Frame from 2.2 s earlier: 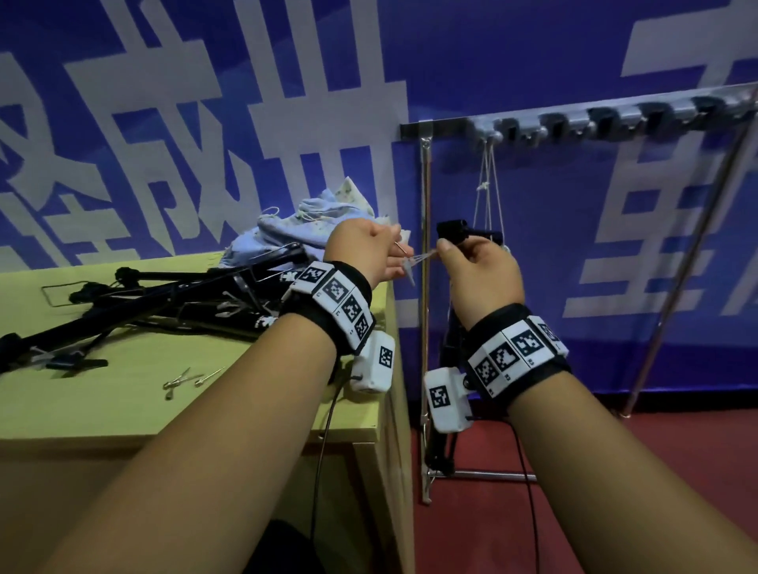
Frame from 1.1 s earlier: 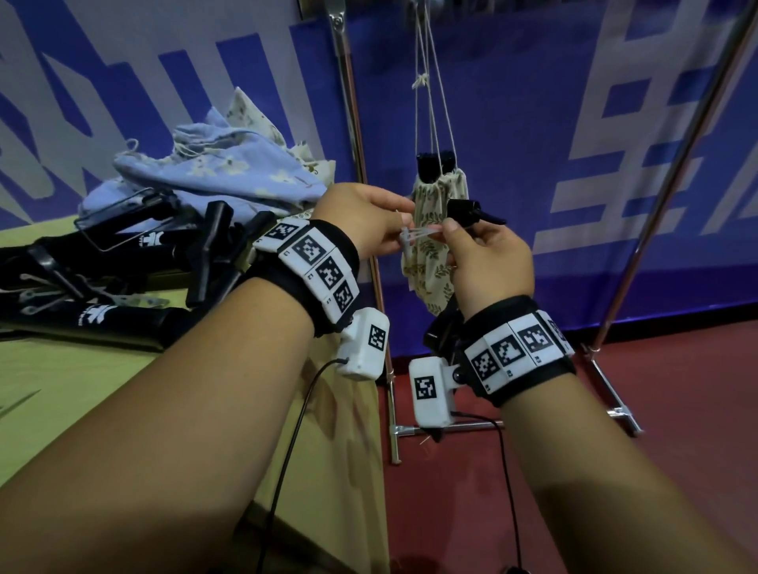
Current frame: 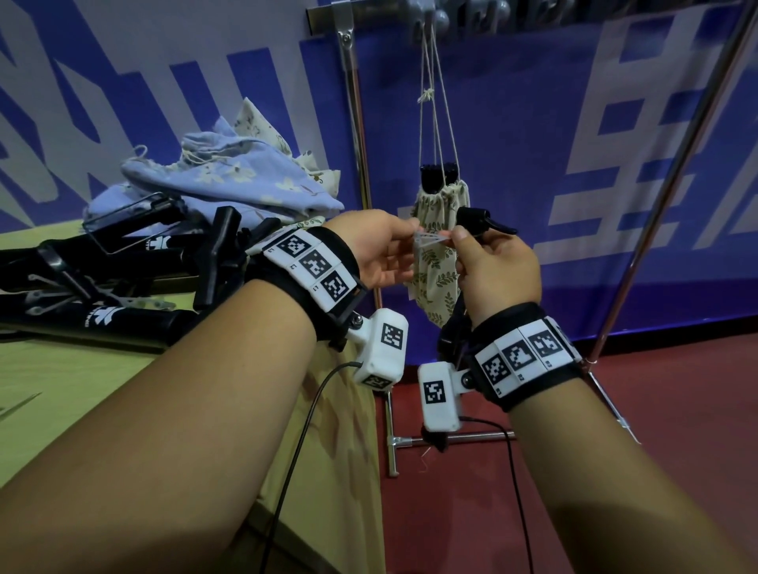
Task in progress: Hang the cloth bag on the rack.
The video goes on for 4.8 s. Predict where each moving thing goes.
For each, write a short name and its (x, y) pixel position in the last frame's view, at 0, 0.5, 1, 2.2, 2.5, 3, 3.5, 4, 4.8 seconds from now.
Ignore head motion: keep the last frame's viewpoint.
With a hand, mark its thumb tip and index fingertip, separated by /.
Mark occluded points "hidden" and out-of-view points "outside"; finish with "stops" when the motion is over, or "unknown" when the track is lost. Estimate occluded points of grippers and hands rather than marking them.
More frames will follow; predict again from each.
black T-handle pump (bracket): (454, 334) (451, 328) (437, 318) (461, 327) (428, 301) (395, 286) (396, 284) (408, 268) (457, 285)
light blue floral drawstring bag: (231, 173) (231, 173) (231, 173) (231, 173) (231, 173) (231, 173) (304, 195) (336, 65) (413, 228)
left hand: (417, 226)/(423, 235) (397, 258)/(415, 273) (461, 301)/(446, 301) (390, 187)/(390, 224) (356, 164)/(370, 186) (294, 129)/(299, 143) (276, 180)/(264, 178) (273, 12)/outside (414, 155)/(415, 157)
right hand: (463, 226)/(457, 230) (453, 221)/(462, 220) (447, 222)/(446, 193) (425, 257)/(427, 259) (388, 227)/(392, 239) (353, 202)/(352, 209) (366, 199)/(366, 215) (384, 170)/(397, 180) (449, 192)/(458, 191)

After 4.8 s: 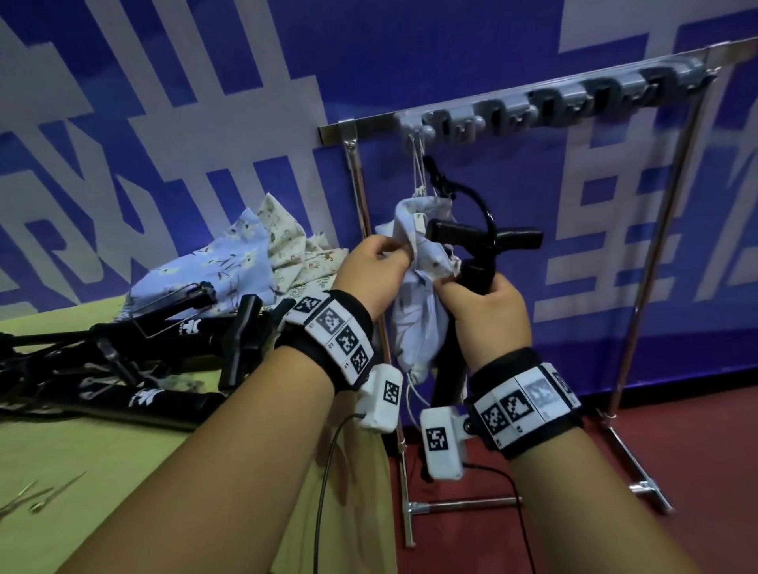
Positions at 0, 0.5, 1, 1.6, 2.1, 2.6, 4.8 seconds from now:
black T-handle pump (bracket): (452, 361) (429, 382) (423, 382) (421, 381) (426, 380) (431, 381) (485, 407)
light blue floral drawstring bag: (418, 290) (387, 349) (385, 390) (392, 389) (395, 384) (391, 390) hidden
left hand: (409, 247)/(411, 247) (394, 321)/(387, 323) (408, 352)/(431, 313) (393, 336)/(419, 337) (390, 276)/(415, 329) (400, 332)/(402, 320) unknown
right hand: (440, 280)/(448, 277) (414, 318)/(417, 324) (423, 317)/(421, 323) (414, 318)/(413, 321) (425, 301)/(420, 310) (419, 304)/(418, 316) (445, 349)/(434, 342)

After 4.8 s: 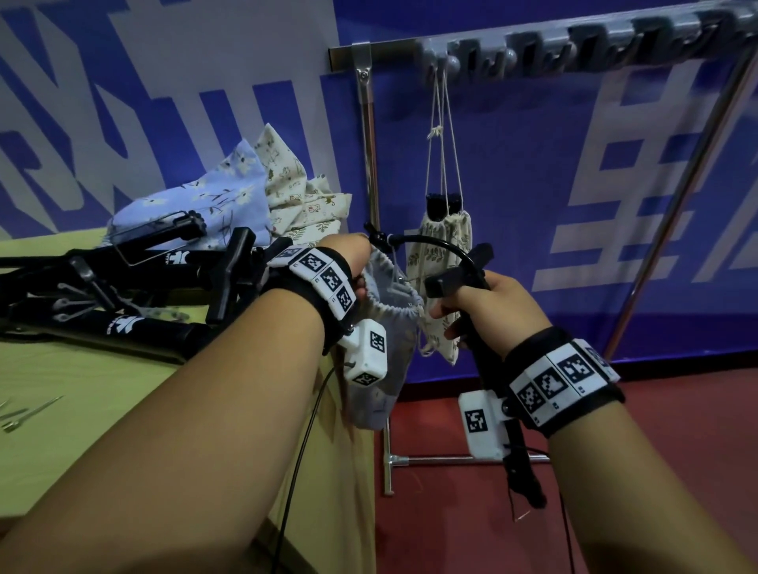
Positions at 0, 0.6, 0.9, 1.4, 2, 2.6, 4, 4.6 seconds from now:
black T-handle pump (bracket): (486, 361) (485, 372) (466, 373) (465, 403) (423, 406) (423, 430) (465, 253) (425, 247)
light blue floral drawstring bag: hidden (393, 341) (378, 375) (398, 339) (399, 332) (445, 297) (419, 343) (434, 355)
right hand: (450, 300)/(439, 293) (444, 308)/(436, 305) (412, 305)/(423, 313) (387, 317)/(391, 307) (398, 320)/(410, 329) (381, 334)/(392, 321) (445, 278)/(427, 307) (423, 325)/(423, 345)

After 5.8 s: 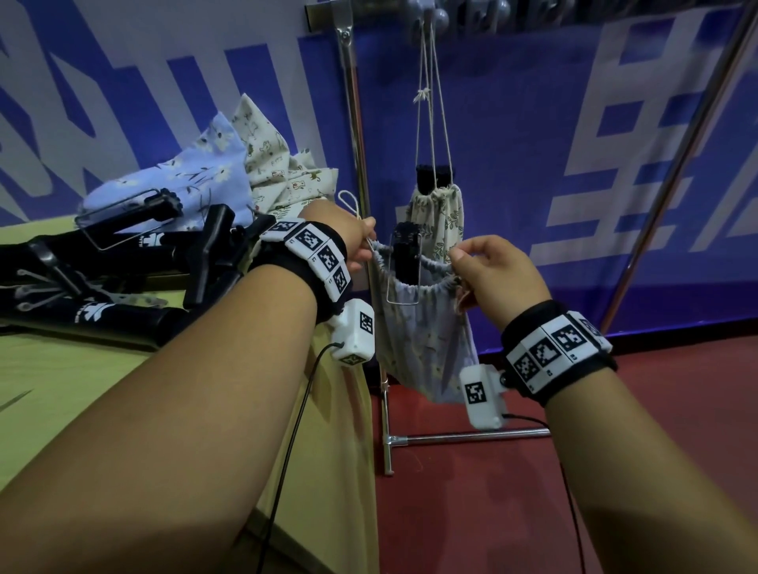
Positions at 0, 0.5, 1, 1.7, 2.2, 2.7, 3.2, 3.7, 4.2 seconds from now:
black T-handle pump (bracket): (406, 254) (396, 256) (397, 254) (398, 254) (399, 255) (405, 323) (435, 339) (447, 343) (443, 342)
light blue floral drawstring bag: (424, 329) (422, 327) (417, 328) (412, 329) (402, 331) (403, 381) (440, 396) (447, 405) (437, 410)
right hand: (452, 249)/(454, 253) (475, 241)/(466, 248) (468, 254)/(464, 243) (481, 303)/(468, 288) (473, 313)/(464, 303) (445, 262)/(443, 278) (450, 243)/(441, 253) (444, 235)/(428, 259) (447, 231)/(428, 255)

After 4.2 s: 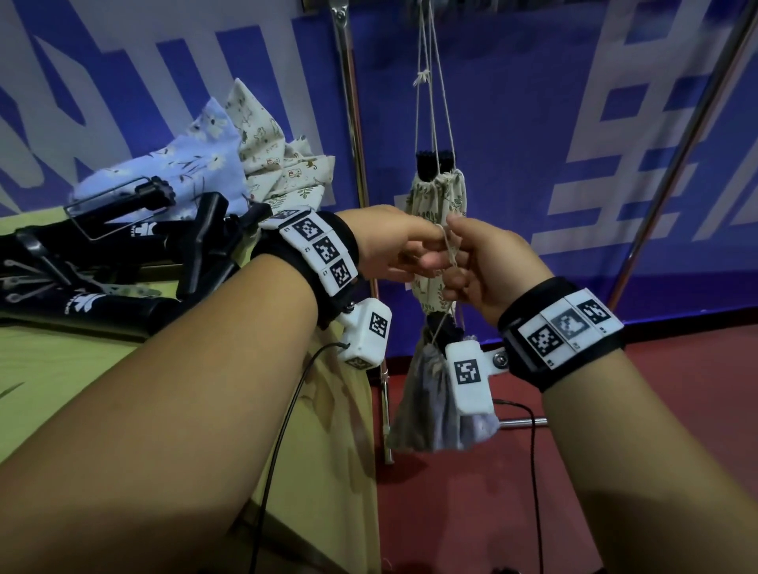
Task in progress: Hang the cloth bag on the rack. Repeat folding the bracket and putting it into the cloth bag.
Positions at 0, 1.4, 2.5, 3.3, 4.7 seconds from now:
black T-handle pump (bracket): (442, 331) (551, 135) (501, 130) (482, 138) (482, 138)
light blue floral drawstring bag: (436, 400) (550, 239) (504, 224) (470, 284) (470, 284)
black T-handle pump (bracket): (53, 240) (53, 240) (53, 240) (53, 240) outside
left hand: (445, 238)/(444, 247) (527, 13)/(542, 32) (448, 65)/(465, 77) (61, 154)/(86, 166) outside
right hand: (446, 218)/(427, 243) outside (519, 42)/(513, 32) (160, 147)/(165, 163) (38, 238)/(51, 232)

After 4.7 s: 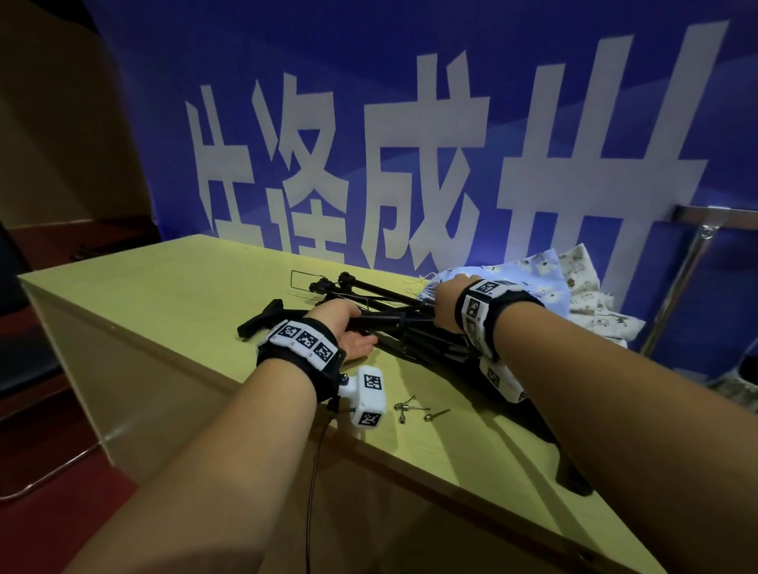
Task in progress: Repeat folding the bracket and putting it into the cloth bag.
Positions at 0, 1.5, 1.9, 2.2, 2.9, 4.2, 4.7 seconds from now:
black T-handle pump (bracket): (373, 321) outside outside outside outside outside outside
left hand: (363, 318)/(360, 325) (743, 243)/(737, 264) outside outside (750, 464)/(747, 466) (711, 425)/outside outside/(734, 393)
right hand: (443, 313)/(446, 310) outside/(753, 316) outside outside outside outside outside

